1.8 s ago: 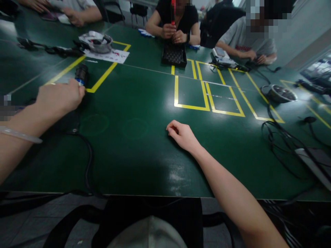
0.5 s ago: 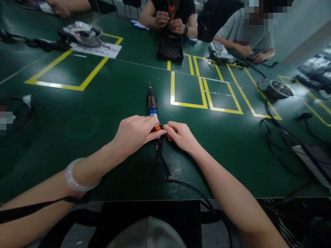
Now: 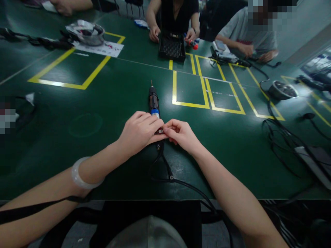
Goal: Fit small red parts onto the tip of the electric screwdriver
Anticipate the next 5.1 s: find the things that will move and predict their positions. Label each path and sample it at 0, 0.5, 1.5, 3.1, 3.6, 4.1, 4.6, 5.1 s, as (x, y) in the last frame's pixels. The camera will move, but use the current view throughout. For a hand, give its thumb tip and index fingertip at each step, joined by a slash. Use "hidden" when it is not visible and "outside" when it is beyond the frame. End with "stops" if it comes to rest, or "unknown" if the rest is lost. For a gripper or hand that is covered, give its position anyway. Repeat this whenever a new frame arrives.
black and blue corded electric screwdriver: (155, 112) (155, 112) (161, 112) (112, 91) (95, 85) (76, 78) (115, 100) (161, 115)
small red part: (161, 131) (167, 130) (164, 132) (107, 109) hidden hidden hidden (156, 117)
left hand: (168, 134)/(159, 129) (164, 136)/(159, 113) (163, 137)/(165, 117) (119, 113)/(113, 104) unknown
right hand: (162, 130)/(164, 132) (169, 130)/(170, 129) (165, 130)/(168, 130) (163, 129)/(163, 133) (162, 131)/(163, 134) (162, 132)/(161, 134) (163, 130)/(161, 129) (168, 124)/(168, 127)

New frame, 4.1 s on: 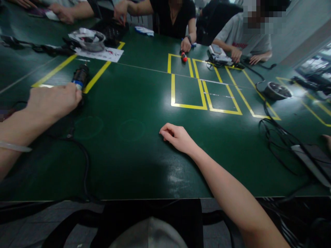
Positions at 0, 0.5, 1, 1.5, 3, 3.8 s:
black and blue corded electric screwdriver: (79, 83) (116, 103) (161, 116) (159, 115) hidden (159, 115)
small red part: hidden hidden (155, 119) (158, 133) (162, 134) (161, 134)
left hand: (86, 92)/(76, 91) (120, 117)/(111, 118) (158, 122)/(153, 121) (166, 135)/(159, 133) unknown
right hand: (161, 133)/(161, 135) (162, 131)/(161, 130) (167, 125)/(167, 128) (158, 133)/(161, 133) (164, 134)/(166, 133) (166, 133)/(164, 129)

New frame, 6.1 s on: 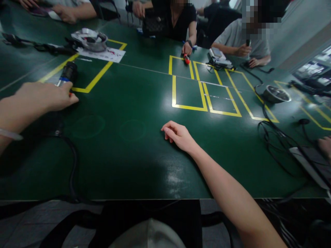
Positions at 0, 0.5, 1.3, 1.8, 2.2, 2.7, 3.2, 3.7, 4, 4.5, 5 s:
black and blue corded electric screwdriver: (67, 79) (66, 78) (140, 109) (152, 111) stops
small red part: hidden hidden hidden (153, 123) (159, 132) (163, 131) (162, 129) (162, 130) (161, 130) (160, 130) (156, 130)

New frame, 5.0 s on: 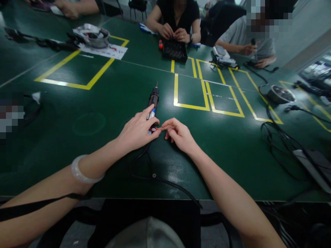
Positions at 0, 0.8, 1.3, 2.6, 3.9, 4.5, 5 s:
black and blue corded electric screwdriver: (152, 112) (93, 87) (74, 79) (159, 112) (165, 115) stops
small red part: (156, 129) (88, 104) (75, 97) (154, 127) (163, 132) (163, 134) (162, 135)
left hand: (159, 131)/(157, 125) (103, 104)/(98, 102) (87, 99)/(77, 89) (154, 129)/(150, 125) (153, 136)/(163, 119) stops
right hand: (169, 131)/(163, 127) (165, 132)/(161, 131) (164, 132)/(160, 133) (161, 133)/(160, 131) (164, 135)/(167, 133) (164, 137)/(159, 136) (164, 136)/(160, 136)

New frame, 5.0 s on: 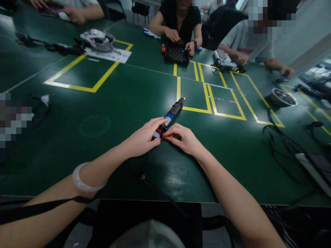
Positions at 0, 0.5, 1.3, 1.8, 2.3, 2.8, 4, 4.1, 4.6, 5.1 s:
black and blue corded electric screwdriver: (170, 117) (170, 117) (169, 116) (140, 105) hidden hidden (167, 115) (168, 115) (165, 115) (165, 114)
small red part: (166, 137) (167, 136) (166, 134) (135, 122) hidden hidden (166, 131) (165, 130) (165, 135) (168, 132)
left hand: (159, 138)/(168, 121) (164, 139)/(169, 124) (167, 137)/(169, 130) (141, 124)/(141, 117) unknown
right hand: (168, 138)/(164, 138) (169, 137)/(165, 136) (168, 135)/(174, 136) (169, 133)/(172, 136) (169, 133)/(171, 136) (169, 133)/(171, 136) (169, 131)/(170, 135) (170, 130)/(171, 134) (164, 137)/(168, 134) (167, 135)/(169, 130)

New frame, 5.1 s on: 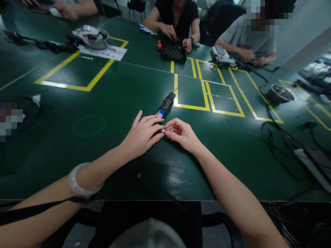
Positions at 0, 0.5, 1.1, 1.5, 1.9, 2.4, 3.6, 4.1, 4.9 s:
black and blue corded electric screwdriver: (161, 112) (161, 113) (162, 113) (162, 113) (161, 112) (161, 112) (67, 78) (66, 78) (138, 107)
small red part: (164, 130) (164, 129) (162, 132) (161, 131) (160, 132) (157, 131) (72, 93) (71, 91) (137, 121)
left hand: (163, 133)/(165, 130) (153, 134)/(161, 115) (154, 135)/(161, 116) (155, 135)/(161, 116) (156, 136)/(161, 116) (158, 133)/(162, 123) (92, 101)/(77, 88) (85, 92)/(74, 85) (141, 122)/(143, 116)
right hand: (164, 133)/(166, 129) (163, 132)/(167, 129) (160, 135)/(163, 133) (158, 135)/(162, 133) (164, 134)/(159, 133) (172, 131)/(167, 127) (171, 130)/(167, 131) (171, 131)/(166, 131) (168, 132)/(165, 132)

